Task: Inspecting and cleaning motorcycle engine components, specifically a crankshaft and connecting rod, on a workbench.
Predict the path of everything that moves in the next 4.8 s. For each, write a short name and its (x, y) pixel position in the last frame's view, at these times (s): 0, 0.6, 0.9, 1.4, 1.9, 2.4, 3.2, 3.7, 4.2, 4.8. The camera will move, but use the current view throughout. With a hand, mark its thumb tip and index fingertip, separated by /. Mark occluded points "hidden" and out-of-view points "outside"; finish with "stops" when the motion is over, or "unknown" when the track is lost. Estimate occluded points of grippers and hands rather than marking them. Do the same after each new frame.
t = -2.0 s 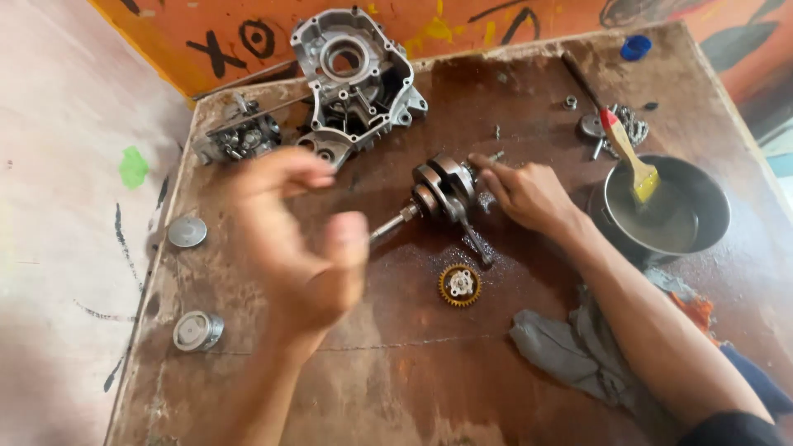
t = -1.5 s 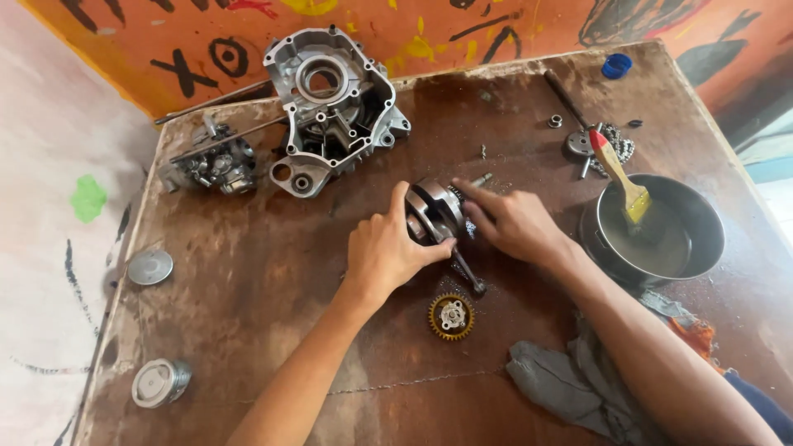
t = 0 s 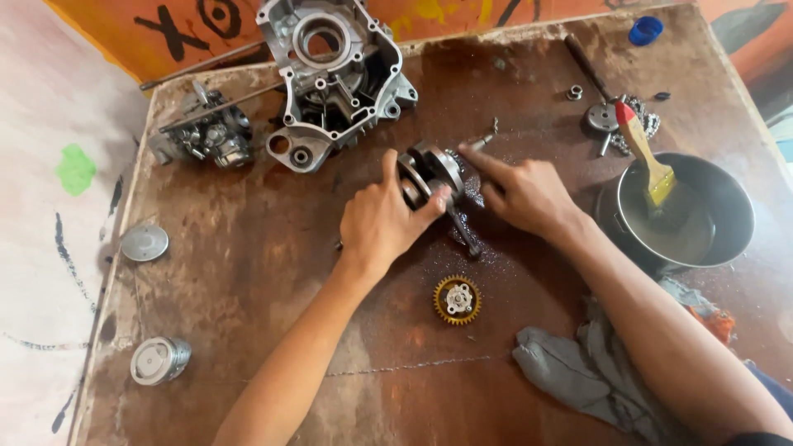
steel crankshaft with connecting rod: (430, 177) (437, 184) (436, 180) (436, 176) (431, 176) (424, 165) (419, 160) (420, 163) stops
small dark piece of sandpaper: (472, 162) (477, 156) (485, 142) (469, 157) (481, 158) (485, 142) (430, 167) (443, 143) (419, 161) (413, 150)
left hand: (451, 191)/(389, 155) (461, 213)/(395, 152) (459, 209)/(393, 155) (454, 201)/(397, 149) (436, 207)/(407, 142) (432, 178)/(406, 131) (432, 177)/(383, 131) (439, 192)/(381, 132) stops
right hand: (488, 182)/(471, 138) (489, 168)/(474, 131) (490, 165)/(477, 130) (474, 174)/(460, 142) (484, 168)/(486, 152) (494, 153)/(483, 128) (448, 180)/(431, 144) (439, 162)/(443, 130) (443, 196)/(408, 168) (441, 197)/(419, 165)

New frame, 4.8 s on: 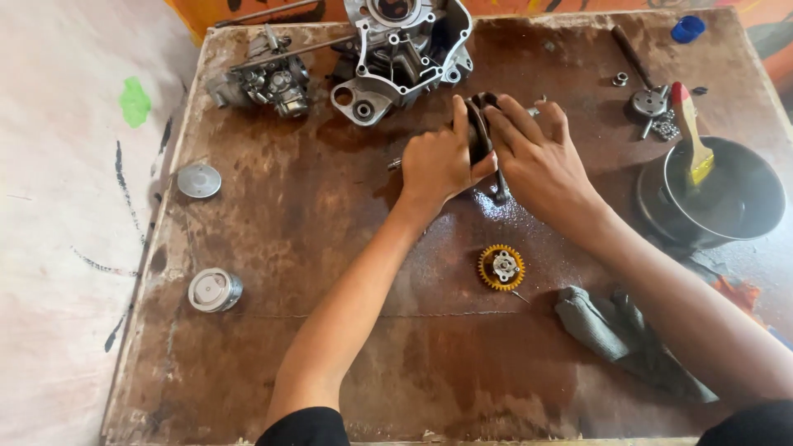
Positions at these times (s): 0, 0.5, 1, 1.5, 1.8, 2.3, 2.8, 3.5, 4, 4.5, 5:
small dark piece of sandpaper: (489, 108) (485, 106) (493, 117) (493, 107) (491, 119) (495, 105) (496, 122) (494, 120) (494, 116) (497, 120) (496, 128)
left hand: (498, 159)/(451, 94) (497, 153)/(448, 97) (495, 158)/(449, 95) (500, 156)/(451, 90) (494, 164)/(459, 87) (499, 171)/(465, 95) (499, 173)/(464, 93) (502, 180)/(467, 99) (505, 178)/(468, 100) (506, 179)/(469, 96) (492, 168)/(462, 99)
right hand: (509, 156)/(493, 123) (512, 140)/(490, 109) (517, 153)/(495, 116) (510, 146)/(492, 113) (514, 154)/(493, 120) (516, 153)/(494, 114) (518, 161)/(492, 126) (512, 159)/(491, 129) (508, 163)/(492, 132) (513, 155)/(489, 127) (514, 169)/(497, 126)

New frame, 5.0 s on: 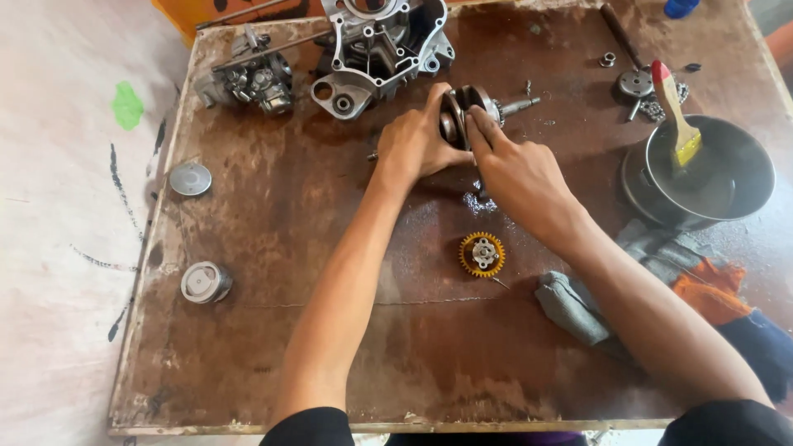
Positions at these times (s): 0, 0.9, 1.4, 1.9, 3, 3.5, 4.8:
right hand: (495, 156)/(475, 113) (487, 142)/(475, 122) (481, 143)/(471, 120) (484, 143)/(467, 115) (492, 146)/(479, 117) (493, 144)/(476, 114) (477, 141)/(481, 118)

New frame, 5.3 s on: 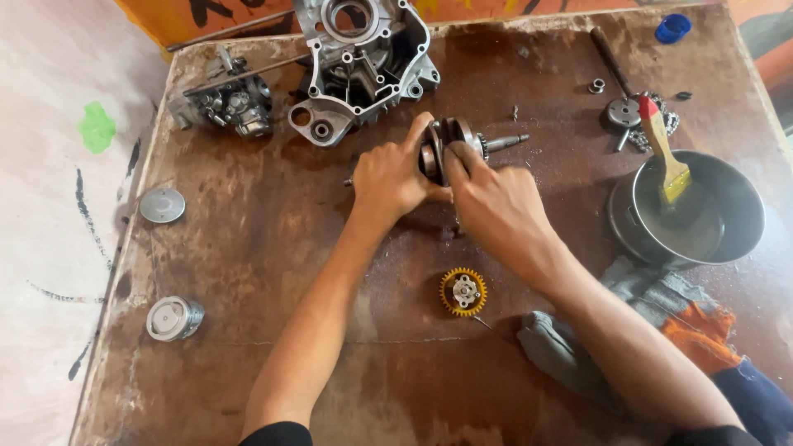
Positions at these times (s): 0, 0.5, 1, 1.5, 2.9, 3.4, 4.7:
small dark piece of sandpaper: (456, 150) (452, 136) (449, 145) (442, 163) (446, 146) (450, 146) (442, 145)
left hand: (449, 195)/(426, 112) (455, 194)/(422, 112) (455, 195)/(423, 112) (430, 179)/(417, 108) (452, 194)/(423, 114) stops
right hand: (462, 186)/(464, 159) (474, 179)/(452, 146) (463, 172)/(457, 138) (461, 199)/(444, 145) (466, 189)/(451, 145) (471, 184)/(451, 137) (463, 191)/(442, 136)

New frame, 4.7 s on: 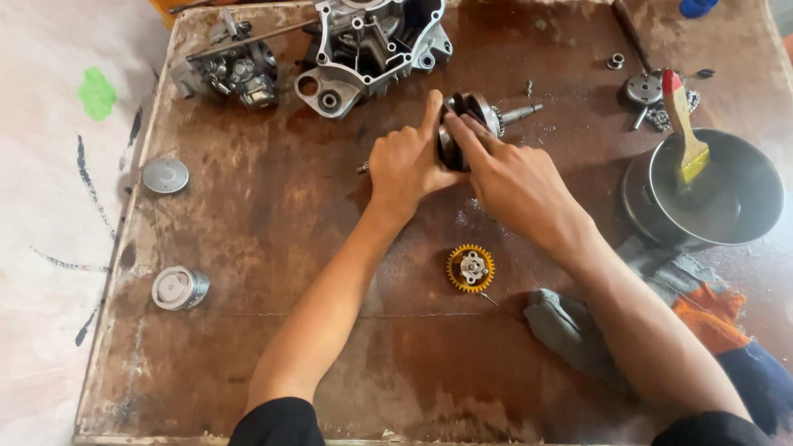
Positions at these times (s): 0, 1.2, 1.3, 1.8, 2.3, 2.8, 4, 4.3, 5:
small dark piece of sandpaper: (460, 120) (477, 132) (475, 125) (474, 129) (475, 127) (472, 132) (476, 132) (482, 118) (474, 132)
left hand: (468, 174)/(432, 89) (466, 183)/(436, 90) (464, 183)/(435, 90) (458, 186)/(438, 91) (461, 183)/(438, 91) (461, 185)/(437, 91) (461, 180)/(438, 87) (463, 179)/(436, 88) (459, 192)/(439, 95)
right hand: (479, 169)/(461, 110) (481, 160)/(470, 139) (484, 158)/(471, 137) (484, 166)/(473, 144) (484, 172)/(473, 148) (474, 170)/(473, 149) (475, 165)/(474, 143) (488, 145)/(481, 115) (486, 152)/(476, 146)

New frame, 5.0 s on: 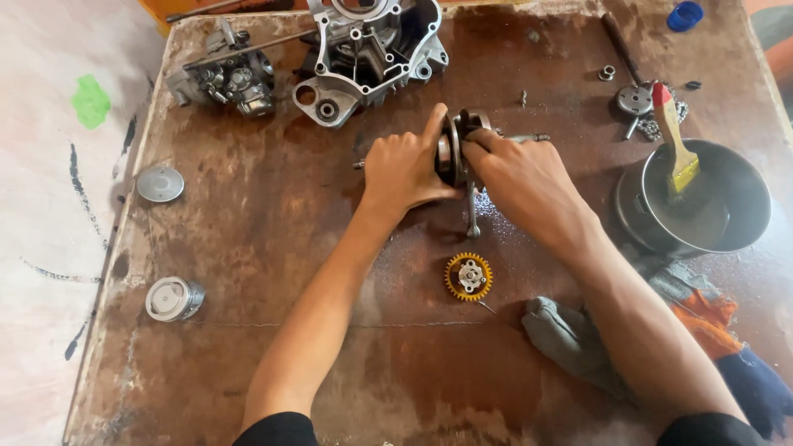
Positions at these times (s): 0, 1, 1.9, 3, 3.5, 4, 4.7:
small dark piece of sandpaper: (472, 139) (469, 155) (474, 157) (484, 179) (500, 123) (482, 135) (489, 145)
right hand: (484, 159)/(474, 153) (475, 173)/(470, 143) (471, 175)/(483, 134) (491, 185)/(492, 154) (492, 174)/(499, 125) (497, 184)/(481, 131) (469, 183)/(489, 143)

